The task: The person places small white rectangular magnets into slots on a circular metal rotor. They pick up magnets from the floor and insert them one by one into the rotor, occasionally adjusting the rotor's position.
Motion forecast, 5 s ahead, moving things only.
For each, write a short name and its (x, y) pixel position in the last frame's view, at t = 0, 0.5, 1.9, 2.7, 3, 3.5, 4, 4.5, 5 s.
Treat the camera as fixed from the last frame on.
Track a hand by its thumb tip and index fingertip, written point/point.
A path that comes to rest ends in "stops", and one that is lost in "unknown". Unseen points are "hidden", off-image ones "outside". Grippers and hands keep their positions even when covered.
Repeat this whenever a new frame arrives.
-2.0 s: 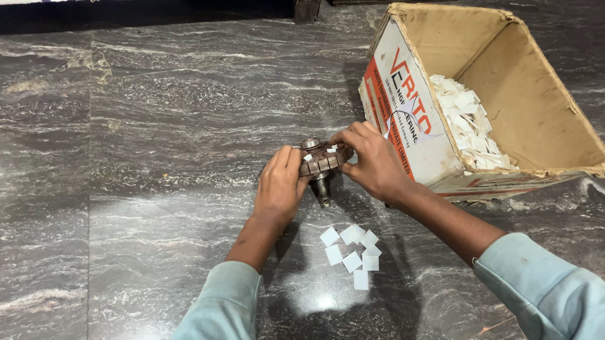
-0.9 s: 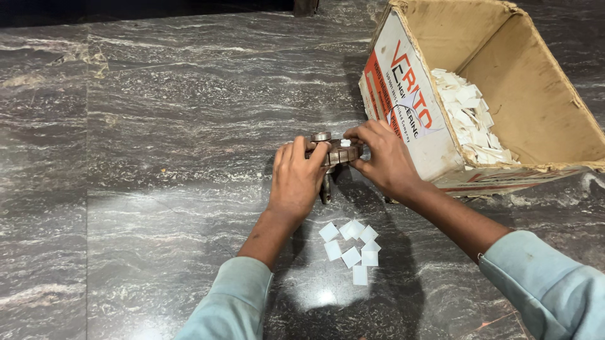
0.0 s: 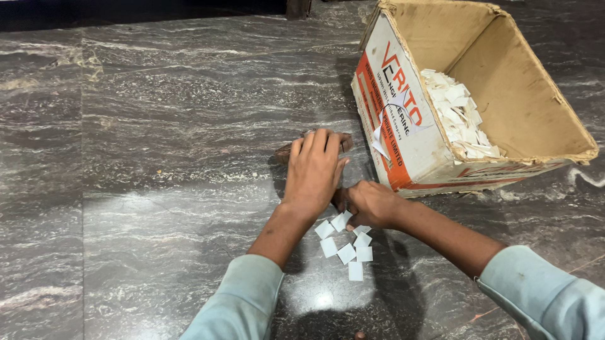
slotted metal rotor with shaft: (315, 148) (318, 146) (327, 151) (327, 151) (327, 151) (327, 151) (327, 151) (320, 146) (318, 140)
small white square piece: (349, 218) (345, 188) (333, 127) (332, 131) (328, 133) (327, 132) (342, 129) (345, 145) (324, 142)
left hand: (346, 162)/(338, 141) (335, 145)/(336, 142) (329, 124)/(323, 111) (323, 130)/(322, 124) (320, 129)/(320, 128) (319, 129)/(318, 126) (332, 135)/(338, 127) (315, 152)/(317, 139) (316, 134)/(314, 122)
right hand: (348, 228)/(342, 209) (347, 188)/(351, 188) (342, 124)/(337, 122) (341, 130)/(337, 123) (335, 129)/(331, 125) (334, 143)/(325, 119) (350, 128)/(347, 120) (350, 147)/(350, 146) (331, 142)/(331, 141)

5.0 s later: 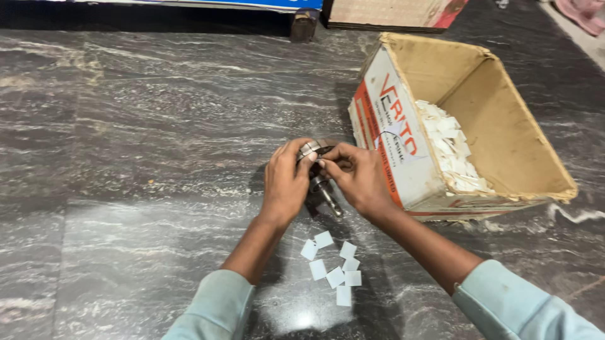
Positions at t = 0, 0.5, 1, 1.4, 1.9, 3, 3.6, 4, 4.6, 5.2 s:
slotted metal rotor with shaft: (313, 161) (310, 159) (318, 161) (314, 158) (316, 160) (330, 163) (323, 161) stops
small white square piece: (319, 162) (313, 156) (323, 158) (321, 158) (299, 229) hidden (330, 159) (337, 156) (329, 157) (321, 144)
left hand: (311, 153)/(309, 142) (303, 152)/(303, 143) (312, 152)/(314, 142) (305, 151)/(306, 139) (310, 153)/(314, 137) (323, 158)/(331, 142) (317, 150)/(323, 133) (312, 157)/(330, 143) (321, 150)/(323, 146) (318, 144)/(315, 142)
right hand: (325, 162)/(325, 161) (320, 155)/(322, 157) (327, 157)/(333, 163) (316, 168)/(324, 156) (318, 172)/(319, 161) (308, 226)/(309, 227) (336, 161)/(332, 153) (343, 157)/(340, 151) (331, 153)/(329, 148) (340, 149)/(327, 133)

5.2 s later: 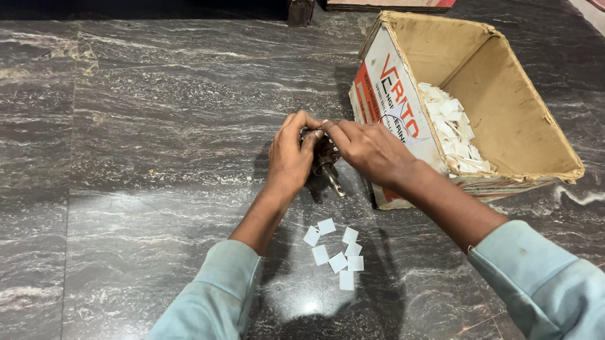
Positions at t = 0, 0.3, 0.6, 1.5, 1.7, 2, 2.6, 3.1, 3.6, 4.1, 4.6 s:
small white square piece: (322, 130) (325, 134) (332, 138) (327, 141) (328, 138) (326, 140) (324, 142) (326, 141) (329, 145) (318, 149) (322, 147)
left hand: (319, 131)/(316, 129) (320, 129)/(321, 126) (300, 128)/(306, 118) (313, 137)/(312, 122) (315, 135)/(313, 122) (313, 138)/(313, 126) (313, 139)/(314, 125) (316, 138)/(317, 124) (316, 137)/(319, 122) (320, 155)/(308, 132) (320, 150)/(315, 128)
right hand: (342, 135)/(328, 119) (327, 146)/(329, 131) (337, 142)/(338, 141) (332, 144)/(333, 146) (331, 141)/(335, 145) (328, 142)/(332, 148) (325, 145)/(328, 148) (326, 140)/(328, 143) (324, 158)/(340, 113) (324, 154)/(320, 122) (332, 149)/(328, 132)

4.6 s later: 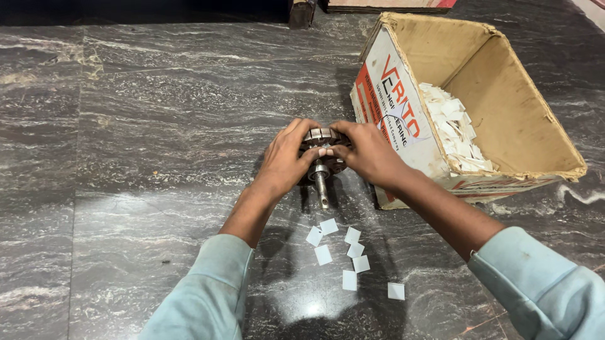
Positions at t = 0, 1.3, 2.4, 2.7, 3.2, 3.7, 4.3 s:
slotted metal rotor with shaft: (320, 148) (303, 172) (316, 166) stops
small white square piece: (324, 147) (301, 163) (315, 157) stops
left hand: (322, 151)/(316, 129) (299, 182)/(291, 162) (307, 174)/(303, 160) (304, 176)/(308, 155) (310, 179)/(307, 156) (308, 179)/(304, 155) (305, 178)/(301, 155)
right hand: (333, 149)/(330, 133) (313, 181)/(317, 158) (330, 177)/(333, 146) (327, 176)/(331, 152) (328, 176)/(325, 143) (326, 176)/(329, 144) (326, 174)/(329, 139)

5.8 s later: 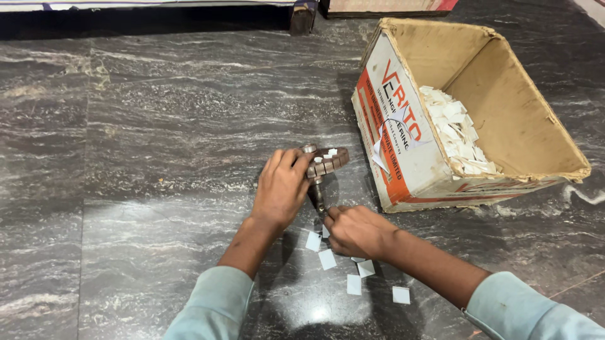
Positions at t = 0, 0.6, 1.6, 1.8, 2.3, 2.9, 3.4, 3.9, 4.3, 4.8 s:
slotted metal rotor with shaft: (318, 165) (314, 143) (324, 143) (345, 133) stops
small white square piece: (326, 230) (347, 170) (330, 137) (329, 141) (328, 142) (331, 145) (331, 148) (335, 151) (332, 161) (336, 157)
left hand: (306, 179)/(310, 155) (314, 149)/(305, 133) (319, 134)/(306, 142) (324, 132)/(319, 147) (322, 144)/(324, 131) (325, 147)/(322, 143) (328, 144)/(324, 143) (335, 143)/(331, 145) (328, 158)/(335, 153) (333, 154)/(337, 153)
right hand: (335, 235)/(339, 224) (349, 174)/(352, 170) (337, 145)/(334, 139) (335, 147)/(332, 138) (331, 146)/(328, 141) (336, 145)/(335, 140) (333, 144)/(331, 137) (342, 156)/(339, 142) (341, 164)/(342, 157) (339, 155)/(337, 155)

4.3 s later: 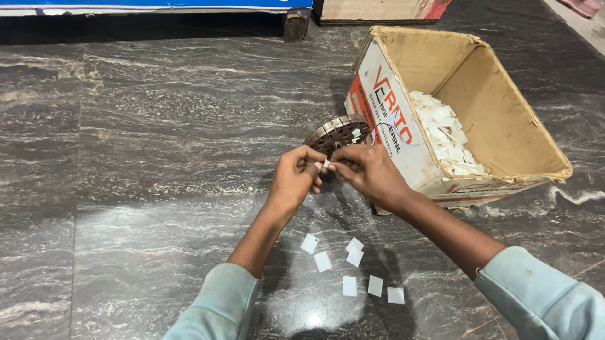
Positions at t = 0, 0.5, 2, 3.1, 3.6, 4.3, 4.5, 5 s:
slotted metal rotor with shaft: (337, 138) (337, 138) (315, 148) stops
small white square piece: (326, 164) (330, 160) (322, 147) (320, 146) (324, 147) (319, 148) stops
left hand: (322, 161)/(329, 157) (327, 158)/(330, 157) (302, 152)/(307, 135) (301, 153)/(307, 136) (308, 155)/(313, 135) (298, 157)/(318, 126) (301, 161)/(313, 128) (320, 160)/(313, 133)
right hand: (335, 168)/(335, 160) (333, 159)/(331, 158) (323, 146)/(322, 144) (324, 148)/(326, 148) (328, 145)/(331, 149) (322, 163)/(345, 127) (317, 154)/(325, 122) (327, 155)/(327, 125)

